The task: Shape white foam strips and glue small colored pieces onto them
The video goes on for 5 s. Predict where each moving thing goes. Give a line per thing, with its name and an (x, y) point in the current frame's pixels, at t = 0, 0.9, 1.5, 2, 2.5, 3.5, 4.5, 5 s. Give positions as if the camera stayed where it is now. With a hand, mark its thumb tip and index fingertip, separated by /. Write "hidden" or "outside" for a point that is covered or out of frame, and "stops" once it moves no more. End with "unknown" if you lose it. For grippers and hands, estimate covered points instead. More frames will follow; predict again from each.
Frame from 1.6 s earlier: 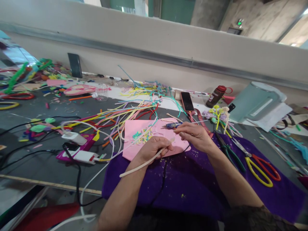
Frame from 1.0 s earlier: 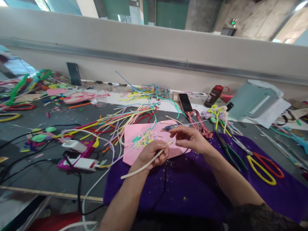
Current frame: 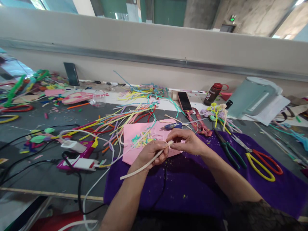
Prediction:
white fuzzy strip: (147, 165) (162, 146) (170, 150) (170, 148) (171, 149) (181, 155) (174, 153) (175, 155)
left hand: (167, 146)/(166, 154) (160, 134)/(165, 137) (164, 136)/(167, 133) (165, 137)/(164, 138) (169, 139)/(170, 144) (163, 138)/(164, 138) (164, 138)/(163, 135) (164, 138)/(164, 139)
right hand: (171, 147)/(167, 143) (169, 136)/(167, 135) (167, 140)/(167, 144) (167, 140)/(166, 141) (170, 136)/(170, 137) (169, 139)/(170, 145) (167, 140)/(167, 146) (167, 141)/(165, 145)

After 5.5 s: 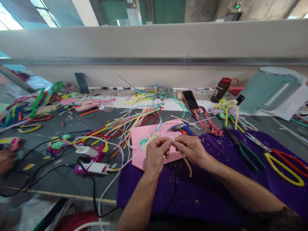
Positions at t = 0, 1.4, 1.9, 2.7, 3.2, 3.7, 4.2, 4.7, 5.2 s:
white fuzzy strip: (185, 158) (183, 157) (183, 157) (180, 150) (173, 170) (173, 169) (173, 171) stops
left hand: (172, 140)/(171, 142) (172, 145)/(171, 138) (172, 142)/(171, 140) (175, 142)/(175, 140) (176, 145)/(176, 149) stops
right hand: (174, 144)/(175, 150) (174, 146)/(176, 153) (174, 145)/(177, 153) (179, 137)/(176, 141) (176, 141)/(170, 139) (180, 137)/(175, 132) (178, 139)/(174, 134) (179, 139)/(175, 134) (179, 138)/(180, 139)

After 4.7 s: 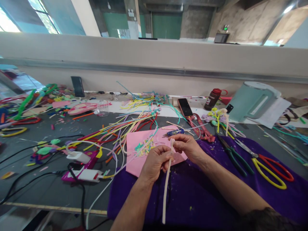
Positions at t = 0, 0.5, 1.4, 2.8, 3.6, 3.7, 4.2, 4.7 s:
white fuzzy strip: (167, 177) (167, 177) (167, 175) (167, 168) (169, 167) (167, 167) (169, 166) (151, 155)
left hand: (173, 151)/(171, 155) (173, 151)/(171, 155) (174, 152)/(171, 154) (170, 148)/(170, 154) (166, 144)/(165, 147) (166, 144)/(165, 147) (163, 143)/(162, 146) (149, 139)/(148, 142)
right hand: (174, 145)/(170, 140) (174, 143)/(175, 144) (173, 144)/(175, 148) (171, 144)/(170, 147) (165, 153)/(170, 159) (165, 154)/(169, 160) (163, 157)/(165, 163) (158, 177)/(162, 184)

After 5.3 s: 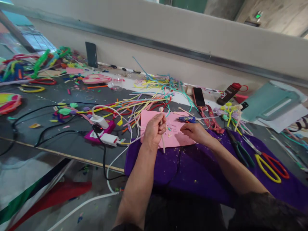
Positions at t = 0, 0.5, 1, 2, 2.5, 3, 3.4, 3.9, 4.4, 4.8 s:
white fuzzy strip: (162, 133) (165, 131) (170, 135) (171, 135) (173, 136) (172, 135) (172, 134) stops
blue hot glue gun: (189, 120) (189, 120) (189, 120) (189, 120) (189, 120) (189, 120) (189, 120) (189, 120) (189, 119) (199, 107)
small pink craft piece: hidden (173, 129) (178, 121) (180, 122) (182, 125) (179, 121) (180, 121) hidden hidden hidden
left hand: (164, 115)/(164, 118) (169, 117)/(167, 121) (177, 119)/(175, 123) (179, 120)/(178, 125) (182, 122)/(179, 127) (177, 119)/(176, 125) (180, 120)/(177, 125) (177, 119)/(174, 123) stops
right hand: (183, 131)/(180, 132) (175, 130)/(175, 130) (180, 121)/(180, 124) (183, 122)/(180, 123) (185, 125)/(184, 126) (183, 119)/(180, 121) (181, 122)/(182, 123) (189, 114)/(186, 112) (192, 125)/(197, 127) (200, 118)/(197, 116)

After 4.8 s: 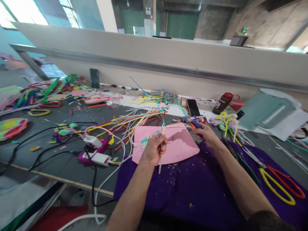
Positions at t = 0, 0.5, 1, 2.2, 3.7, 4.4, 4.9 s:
blue hot glue gun: (192, 121) (191, 119) (192, 126) (182, 130) (181, 131) (180, 131) (179, 132)
left hand: (166, 136)/(164, 140) (163, 135)/(163, 139) (163, 134)/(162, 139) (161, 134)/(161, 137) stops
right hand: (193, 131)/(191, 129) (192, 132)/(188, 130) (191, 144)/(186, 138) (184, 142)/(187, 145) (184, 142)/(185, 142) stops

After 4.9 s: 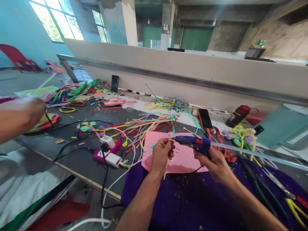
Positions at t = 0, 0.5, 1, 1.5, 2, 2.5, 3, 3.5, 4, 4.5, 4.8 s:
white fuzzy strip: (168, 155) (168, 154) (169, 155) (174, 163) (170, 162) (177, 151) (179, 152) (180, 152) (180, 151) (180, 151) (180, 149)
blue hot glue gun: (195, 142) (195, 140) (190, 142) (187, 140) stops
small pink craft piece: hidden hidden hidden (181, 145) (187, 144) (191, 143) (189, 147) stops
left hand: (173, 141)/(172, 143) (174, 141)/(172, 144) (174, 141)/(173, 144) (181, 146)/(180, 150) (181, 146)/(180, 150) (182, 150)/(182, 153) (182, 152)/(184, 154) (183, 152)/(184, 155) (183, 152)/(184, 154) (183, 152)/(185, 155) (182, 151)/(183, 153)
right hand: (197, 154)/(197, 155) (196, 146)/(197, 149) (197, 149)/(197, 146) (185, 151)/(182, 147) (189, 146)/(189, 147) (193, 144)/(193, 145) (191, 147)/(191, 148) (190, 148)/(190, 150) (191, 148)/(191, 150) (190, 150)/(190, 151) (192, 145)/(188, 143)

